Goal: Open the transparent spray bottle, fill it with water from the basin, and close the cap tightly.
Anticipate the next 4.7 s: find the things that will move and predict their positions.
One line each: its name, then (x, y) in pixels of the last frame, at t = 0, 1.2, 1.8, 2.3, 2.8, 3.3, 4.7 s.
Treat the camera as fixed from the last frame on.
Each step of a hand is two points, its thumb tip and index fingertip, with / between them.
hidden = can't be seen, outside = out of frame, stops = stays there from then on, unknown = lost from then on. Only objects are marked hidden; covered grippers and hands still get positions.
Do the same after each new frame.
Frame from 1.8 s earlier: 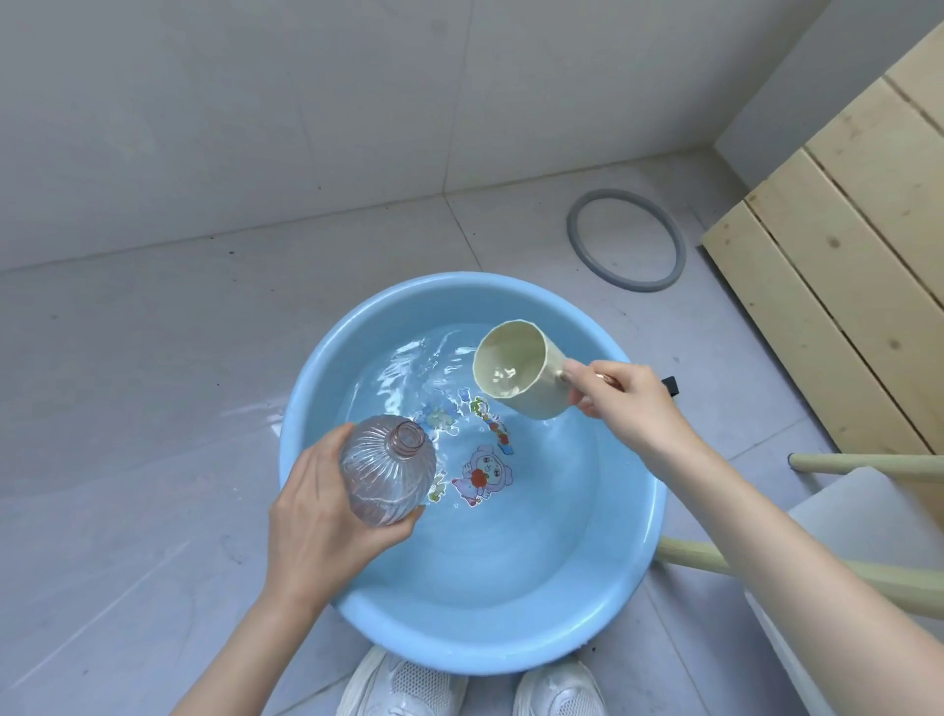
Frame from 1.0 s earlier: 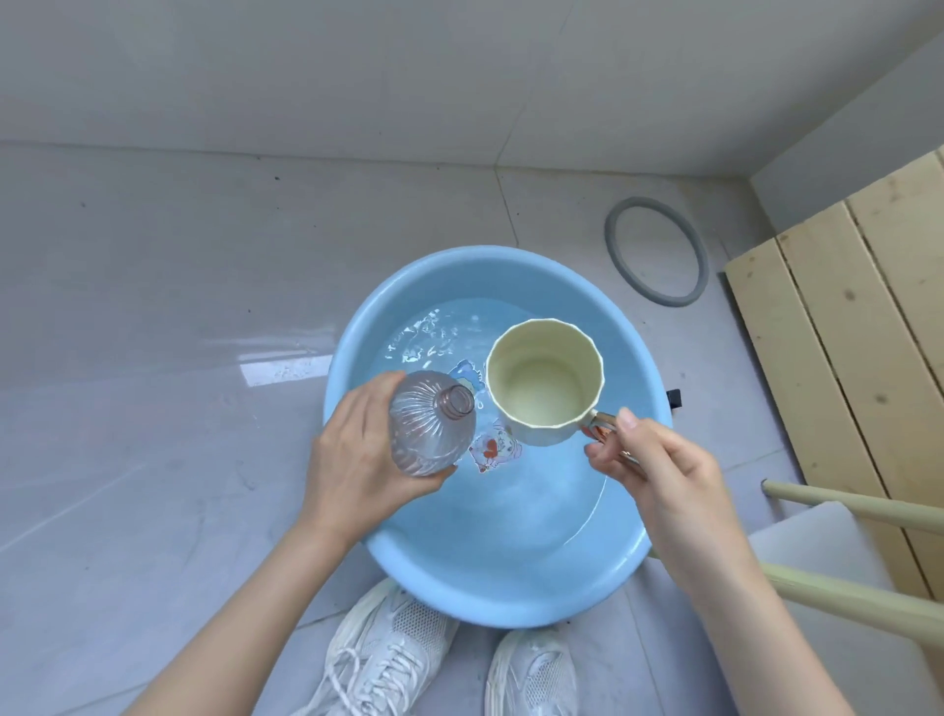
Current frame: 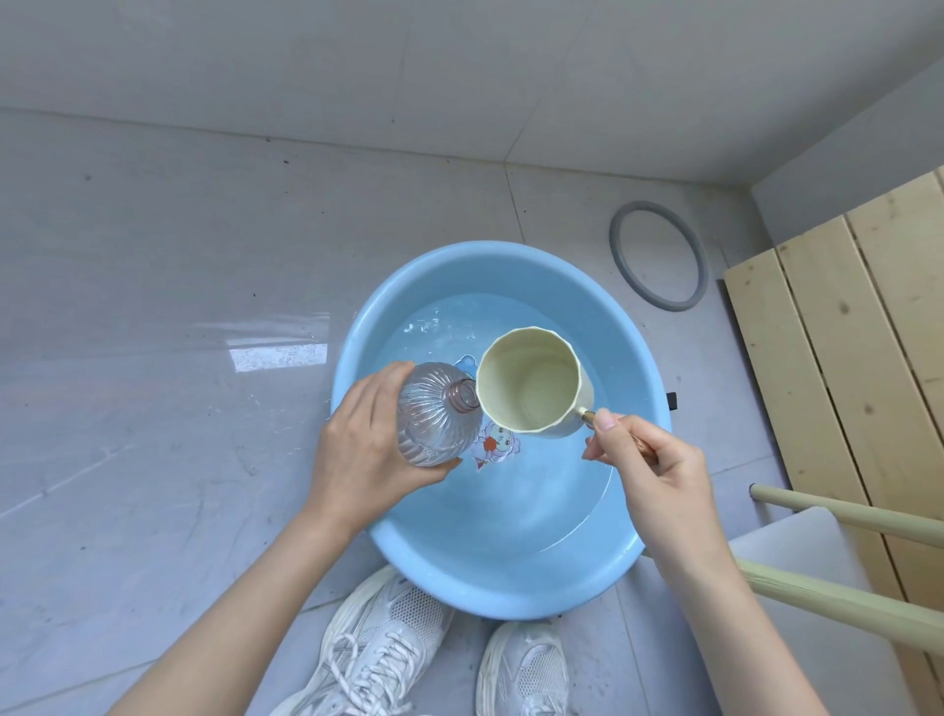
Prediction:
right hand: (601, 416)/(587, 463) (589, 411)/(582, 438) (587, 409)/(577, 429) (589, 410)/(579, 427) (586, 405)/(578, 426) (590, 408)/(577, 421) (571, 396)/(566, 424)

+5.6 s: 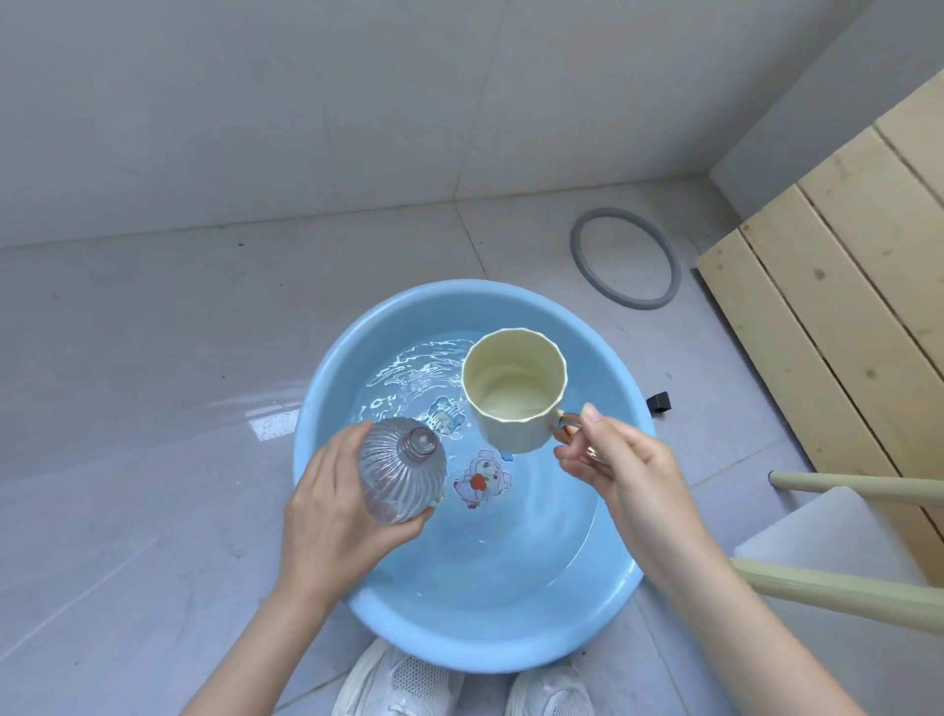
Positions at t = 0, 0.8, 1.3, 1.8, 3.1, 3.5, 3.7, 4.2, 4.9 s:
cream mug with metal handle: (515, 388) (521, 433) (520, 422) (538, 412) stops
right hand: (586, 409)/(577, 465) (531, 462)/(520, 477) (519, 467)/(529, 479) (478, 470)/(471, 408) outside outside outside unknown

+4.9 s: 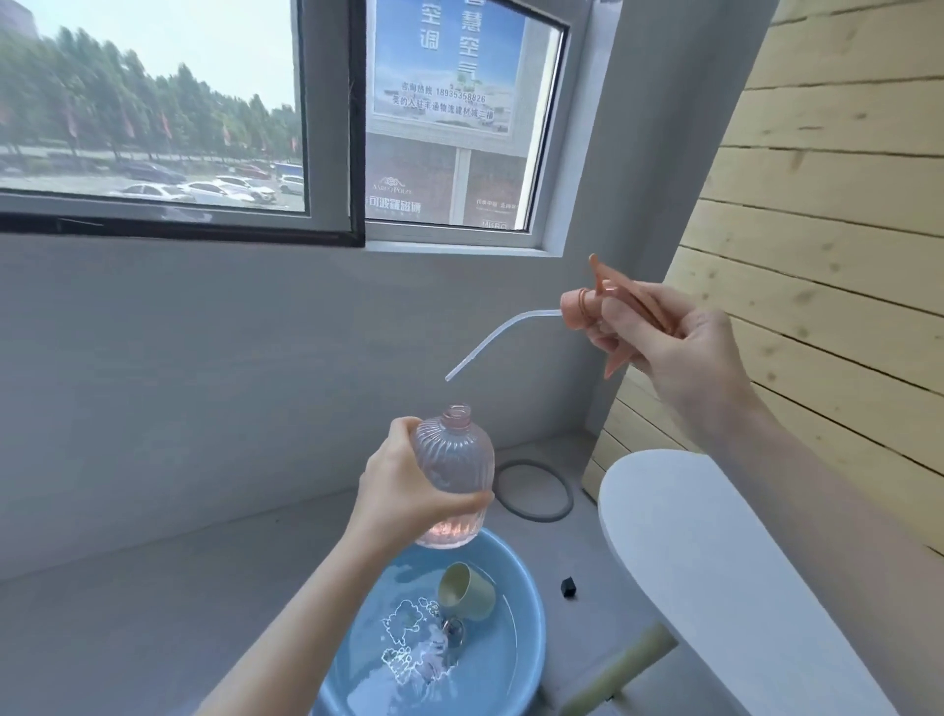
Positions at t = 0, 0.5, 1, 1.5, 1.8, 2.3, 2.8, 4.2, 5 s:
transparent ribbed bottle: (453, 477) (422, 467) (419, 471) (430, 442) (428, 434) (421, 427) (427, 425) stops
salmon-pink trigger spray head: (612, 309) (552, 328) (519, 350) (458, 315) (442, 330) (432, 338) (432, 341) (424, 333) (430, 344)
left hand: (488, 497)/(429, 422) (457, 477)/(395, 415) (455, 476)/(394, 416) (465, 448)/(402, 389) (462, 442)/(405, 384) (452, 433)/(399, 377) (460, 434)/(404, 374) stops
right hand: (603, 309)/(592, 293) (566, 336)/(556, 297) (530, 367)/(508, 336) (460, 317)/(458, 318) (440, 333)/(441, 336) (432, 346)/(432, 345) (425, 367)/(441, 360) (423, 362)/(424, 323) (420, 367)/(444, 333)

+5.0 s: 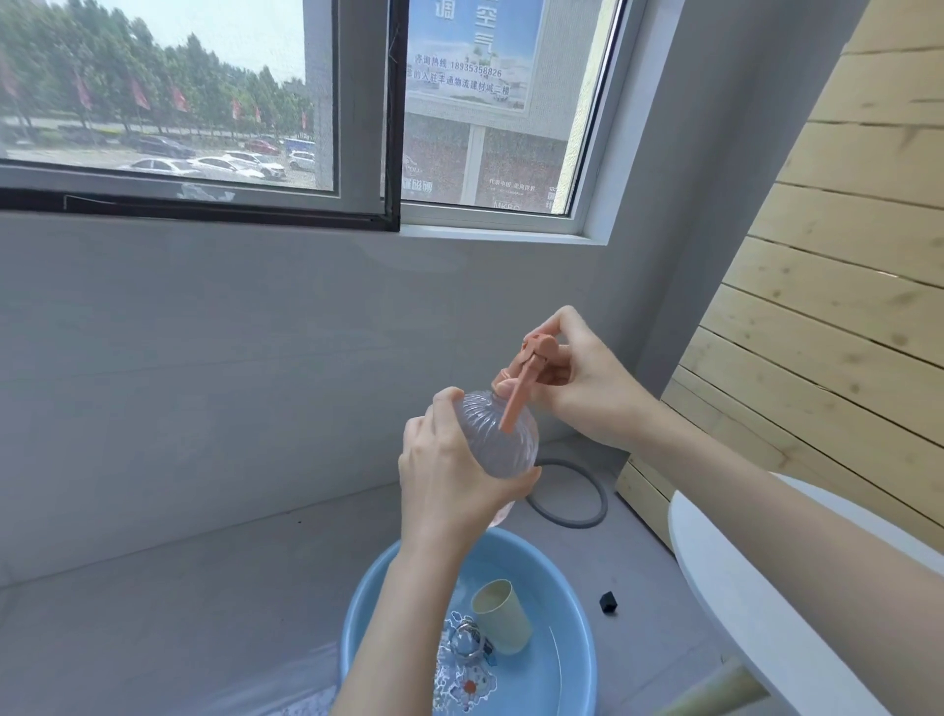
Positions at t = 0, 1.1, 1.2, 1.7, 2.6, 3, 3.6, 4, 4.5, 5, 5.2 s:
transparent ribbed bottle: (499, 449) (499, 450) (498, 449) (503, 453) (503, 453) (512, 438) (524, 439) (530, 439) (705, 492) outside outside
salmon-pink trigger spray head: (529, 369) (512, 366) (510, 367) (499, 351) (498, 352) (510, 322) (533, 323) (548, 331) (776, 334) outside outside
left hand: (542, 463)/(470, 388) (545, 462)/(468, 388) (543, 462)/(466, 388) (545, 466)/(470, 388) (548, 470)/(469, 396) (568, 467)/(473, 369) (570, 470)/(487, 372) (579, 483)/(485, 377) (806, 576)/(660, 380) outside unknown
right hand: (498, 388)/(524, 346) (478, 386)/(508, 366) (487, 398)/(491, 365) (490, 407)/(493, 368) (489, 396)/(494, 360) (496, 370)/(500, 345) (522, 382)/(524, 356) (531, 369)/(540, 361) (776, 355)/(759, 378) outside unknown

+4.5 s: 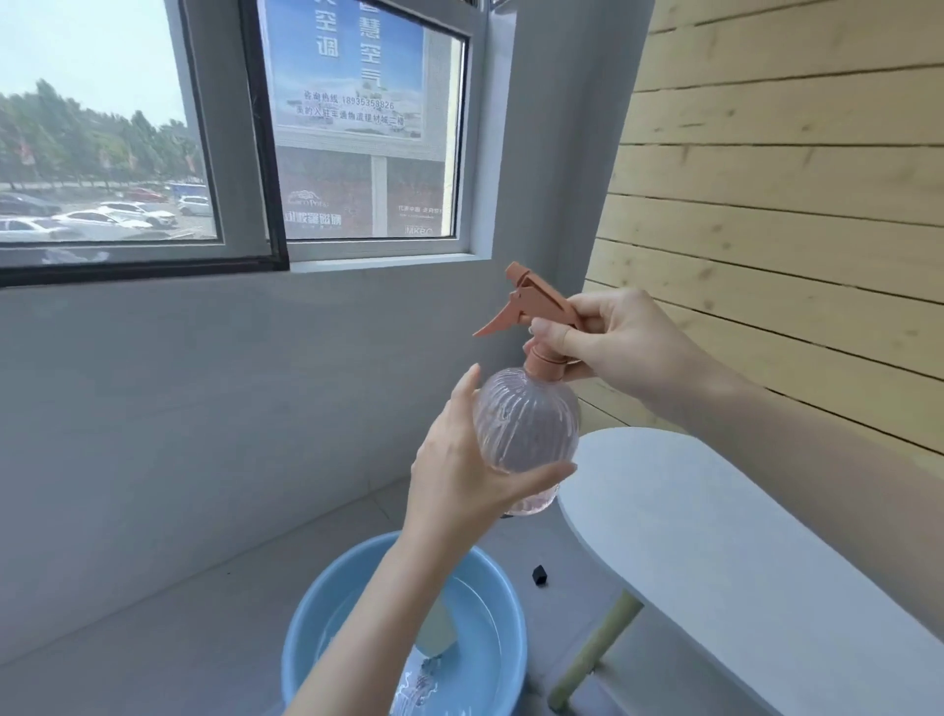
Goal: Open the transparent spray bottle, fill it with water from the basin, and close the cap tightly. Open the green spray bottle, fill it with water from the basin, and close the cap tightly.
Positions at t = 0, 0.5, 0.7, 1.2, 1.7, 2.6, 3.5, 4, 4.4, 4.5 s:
transparent ribbed bottle: (527, 435) (900, 524) outside outside outside outside stops
salmon-pink trigger spray head: (540, 312) outside outside outside outside outside stops
left hand: (578, 472)/(482, 358) outside/(884, 469) outside outside outside outside outside outside outside outside
right hand: (536, 325)/(538, 344) outside outside outside outside outside outside outside outside outside

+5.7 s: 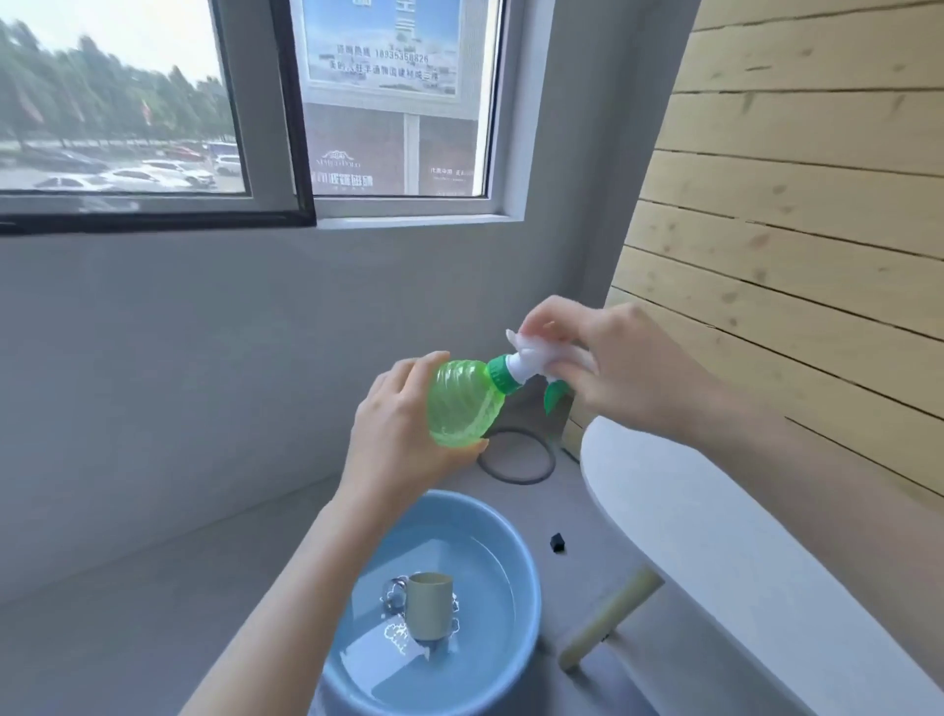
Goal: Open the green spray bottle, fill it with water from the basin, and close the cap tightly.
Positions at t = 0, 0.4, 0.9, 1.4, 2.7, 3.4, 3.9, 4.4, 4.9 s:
green ribbed bottle: (462, 400) (429, 390) (420, 402) (436, 399) (538, 453) (562, 455) (535, 421) (449, 372) (439, 434)
white and green trigger spray head: (540, 363) (482, 334) (470, 357) (503, 354) (691, 480) (675, 515) (651, 519) stops
left hand: (482, 441)/(446, 351) (451, 425)/(407, 344) (446, 440)/(404, 355) (456, 438)/(415, 351) (582, 450)/(540, 427) (605, 451)/(561, 429) (551, 384)/(558, 410) (395, 339)/(425, 367) (342, 473)/(345, 466)
right hand: (546, 353)/(534, 346) (501, 314)/(518, 291) (497, 352)/(464, 344) (502, 350)/(476, 347) (697, 471)/(707, 470) (688, 477)/(701, 476) (562, 405)/(558, 383) (420, 418)/(462, 318) (422, 455)/(453, 404)

